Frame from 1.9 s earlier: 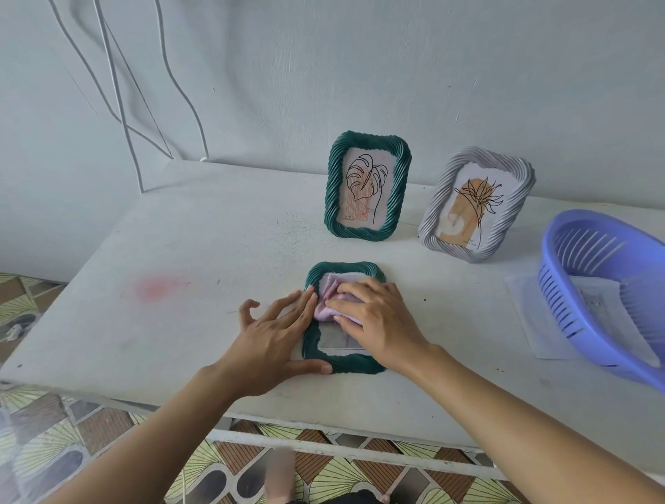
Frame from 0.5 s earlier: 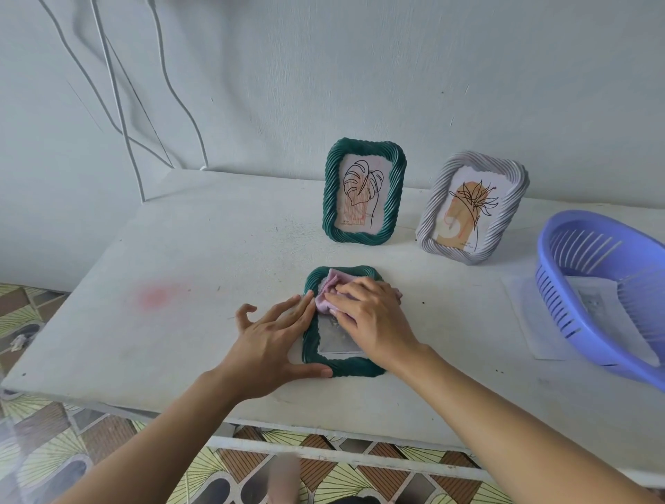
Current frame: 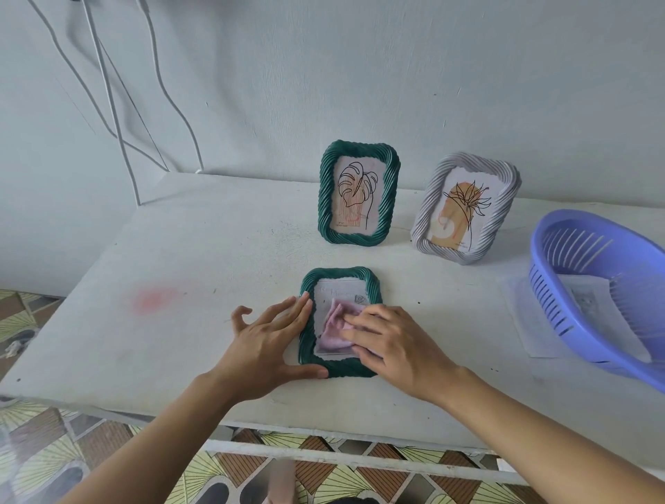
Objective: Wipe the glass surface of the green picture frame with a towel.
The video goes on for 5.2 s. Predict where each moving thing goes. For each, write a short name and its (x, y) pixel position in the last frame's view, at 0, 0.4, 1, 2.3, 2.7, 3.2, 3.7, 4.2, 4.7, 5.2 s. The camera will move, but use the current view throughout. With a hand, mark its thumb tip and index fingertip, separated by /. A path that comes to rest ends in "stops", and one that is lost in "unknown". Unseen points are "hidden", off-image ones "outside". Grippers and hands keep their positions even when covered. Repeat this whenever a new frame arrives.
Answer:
light purple towel: (338, 328) (352, 285) (330, 295) (324, 316) (342, 290) (311, 280) (219, 274) (199, 301) (202, 301) (195, 300)
left hand: (327, 367)/(312, 295) (327, 365)/(312, 295) (328, 367)/(313, 295) (327, 367)/(318, 298) (318, 275)/(325, 274) (311, 264)/(299, 260) (205, 273)/(199, 270) (186, 300)/(173, 286) (202, 269)/(201, 262) (308, 295)/(308, 268)
right hand: (356, 345)/(344, 333) (362, 305)/(359, 292) (334, 315)/(328, 312) (337, 317)/(325, 313) (356, 272)/(344, 267) (324, 249)/(321, 260) (231, 254)/(232, 249) (214, 284)/(223, 264) (242, 260)/(244, 247) (361, 290)/(370, 269)

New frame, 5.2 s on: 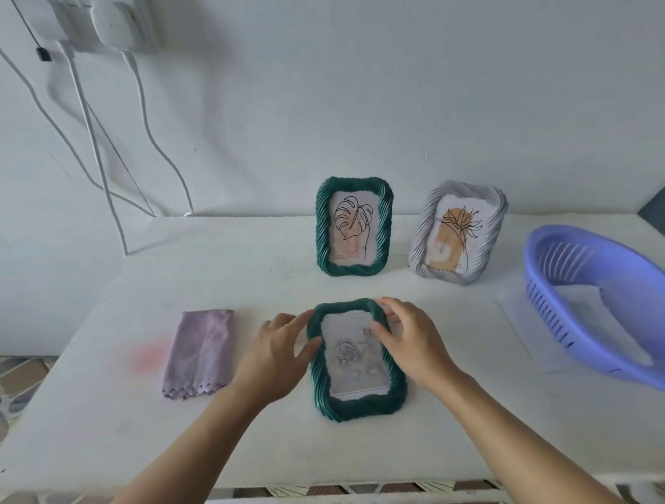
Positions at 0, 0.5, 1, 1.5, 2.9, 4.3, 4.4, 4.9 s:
green picture frame with rose drawing: (355, 357) (354, 355) (350, 348) (338, 343) (335, 314) (268, 249) (262, 245) (251, 229)
left hand: (319, 335)/(315, 307) (323, 337)/(319, 313) (306, 330)/(307, 317) (291, 324)/(294, 315) (301, 312)/(305, 298) (235, 238)/(232, 220) (230, 235)/(221, 209) (223, 221)/(210, 196)
right hand: (371, 323)/(376, 301) (371, 322)/(374, 304) (379, 313)/(376, 304) (366, 304)/(362, 292) (364, 289)/(368, 257) (290, 230)/(295, 199) (284, 226)/(291, 191) (273, 215)/(275, 180)

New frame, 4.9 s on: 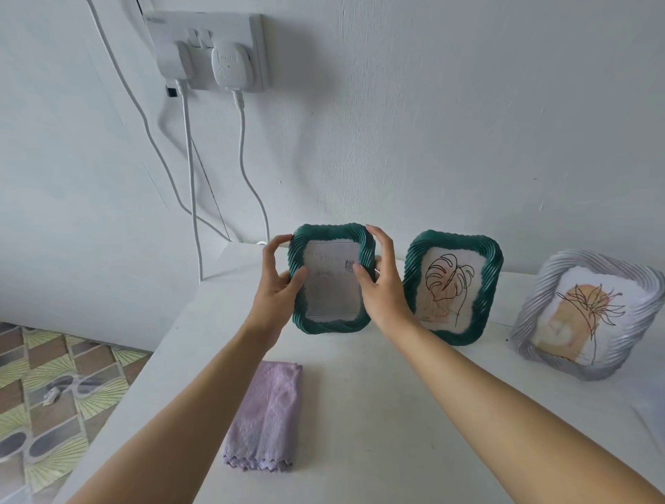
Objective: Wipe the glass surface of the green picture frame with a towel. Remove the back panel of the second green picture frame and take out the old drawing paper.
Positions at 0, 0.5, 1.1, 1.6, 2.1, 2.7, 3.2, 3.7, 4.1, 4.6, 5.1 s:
green picture frame with leaf drawing: (451, 287) (451, 287) (451, 287) (451, 287) (451, 287) (451, 287) (451, 287) (451, 293) (463, 323) (493, 419) (524, 465)
left hand: (305, 268)/(295, 240) (298, 276)/(293, 257) (299, 277)/(300, 253) (291, 289)/(294, 261) (298, 291)/(296, 265) (384, 294)/(385, 265) (418, 275)/(409, 242) (407, 292)/(412, 256) (415, 314)/(422, 275) (427, 403)/(422, 347) (488, 434)/(486, 373)
right hand: (357, 265)/(366, 228) (354, 274)/(365, 238) (356, 281)/(366, 240) (362, 286)/(367, 239) (366, 283)/(373, 242) (497, 303)/(500, 286) (494, 282)/(512, 256) (491, 284)/(487, 282) (505, 308)/(498, 299) (541, 399)/(550, 376) (549, 419)/(562, 397)

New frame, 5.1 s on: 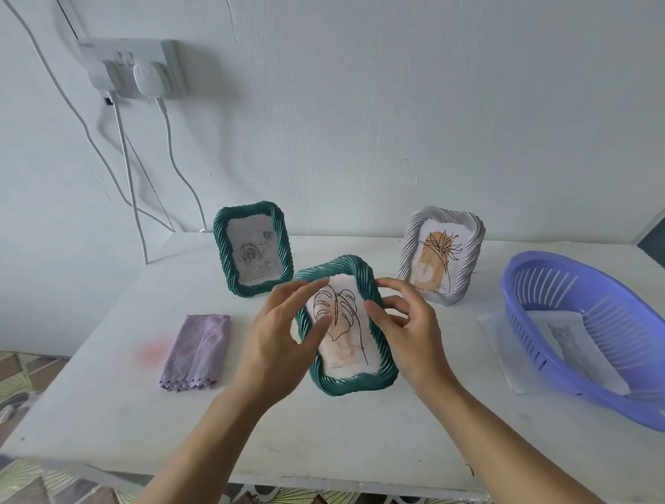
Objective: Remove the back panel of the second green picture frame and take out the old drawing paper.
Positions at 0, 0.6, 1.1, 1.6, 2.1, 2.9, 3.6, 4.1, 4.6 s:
green picture frame with leaf drawing: (346, 326) (352, 329) (335, 331) (327, 354) (327, 364) stops
brown cardboard back panel: hidden hidden (333, 328) (328, 354) (328, 363) stops
left hand: (327, 314)/(325, 275) (340, 280)/(329, 267) (289, 331)/(293, 313) (300, 305)/(312, 293) (305, 322)/(309, 317) (320, 346)/(323, 332) (314, 337)/(317, 328) (302, 314)/(301, 315) (302, 312)/(299, 316)
right hand: (367, 301)/(374, 286) (347, 309)/(347, 283) (327, 363)/(330, 339) (353, 337)/(356, 310) (352, 346)/(355, 317) (355, 320)/(354, 318) (335, 323)/(336, 315) (316, 340)/(318, 329) (316, 341)/(319, 330)

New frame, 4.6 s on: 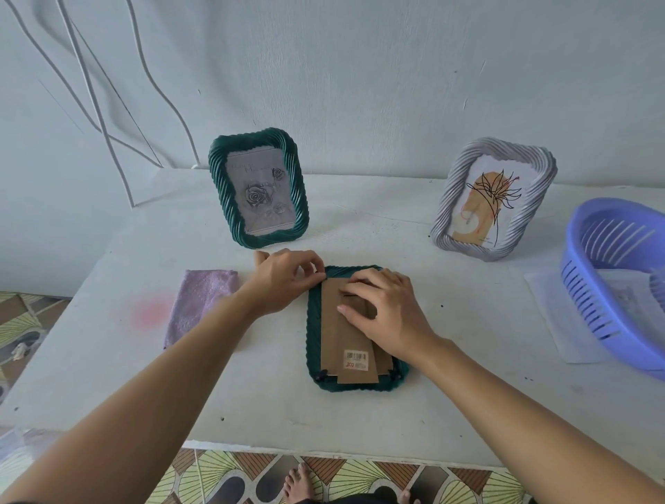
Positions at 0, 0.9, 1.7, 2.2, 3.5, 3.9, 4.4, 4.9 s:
left hand: (322, 269)/(318, 273) (325, 368)/(322, 357) (331, 380)/(332, 371) (349, 351)/(349, 334) (358, 357)/(354, 330) (359, 357)/(355, 331) (358, 358)/(354, 329) (334, 333)/(330, 309)
right hand: (341, 303)/(342, 289) (343, 329)/(344, 301) (347, 359)/(346, 324) (372, 324)/(356, 307) (392, 377)/(394, 370) (393, 379)/(391, 375) (387, 372)/(386, 367) (375, 329)/(361, 299)

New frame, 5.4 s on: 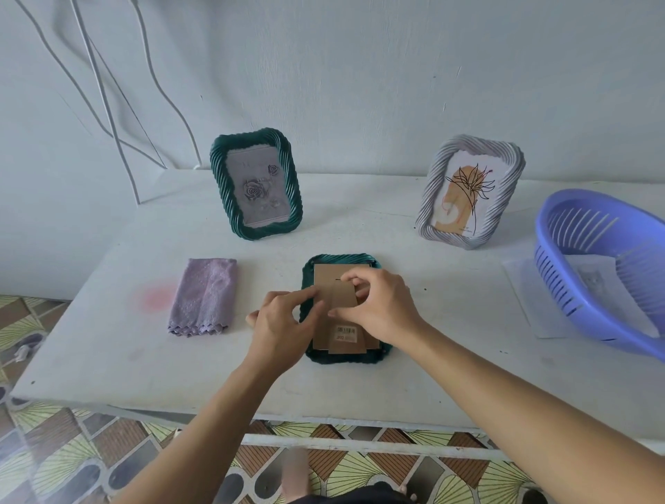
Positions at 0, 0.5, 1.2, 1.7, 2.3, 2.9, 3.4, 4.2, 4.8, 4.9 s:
brown cardboard back panel: (345, 308) (344, 306) (372, 281) (352, 285) (348, 282) (413, 256) (442, 277) (436, 286) (446, 284) (446, 284)
left hand: (320, 296)/(318, 284) (313, 295)/(321, 283) (361, 271)/(367, 253) (328, 267)/(345, 263) (334, 260)/(337, 274) (382, 269)/(392, 247) (418, 286)/(423, 270) (366, 286)/(371, 269) (331, 292)/(322, 271) (327, 289)/(316, 271)
right hand: (325, 312)/(339, 279) (330, 308)/(342, 276) (382, 269)/(372, 259) (338, 284)/(349, 272) (332, 286)/(345, 265) (430, 242)/(416, 231) (463, 268)/(453, 264) (441, 293)/(444, 278) (384, 295)/(384, 290) (380, 291)/(383, 287)

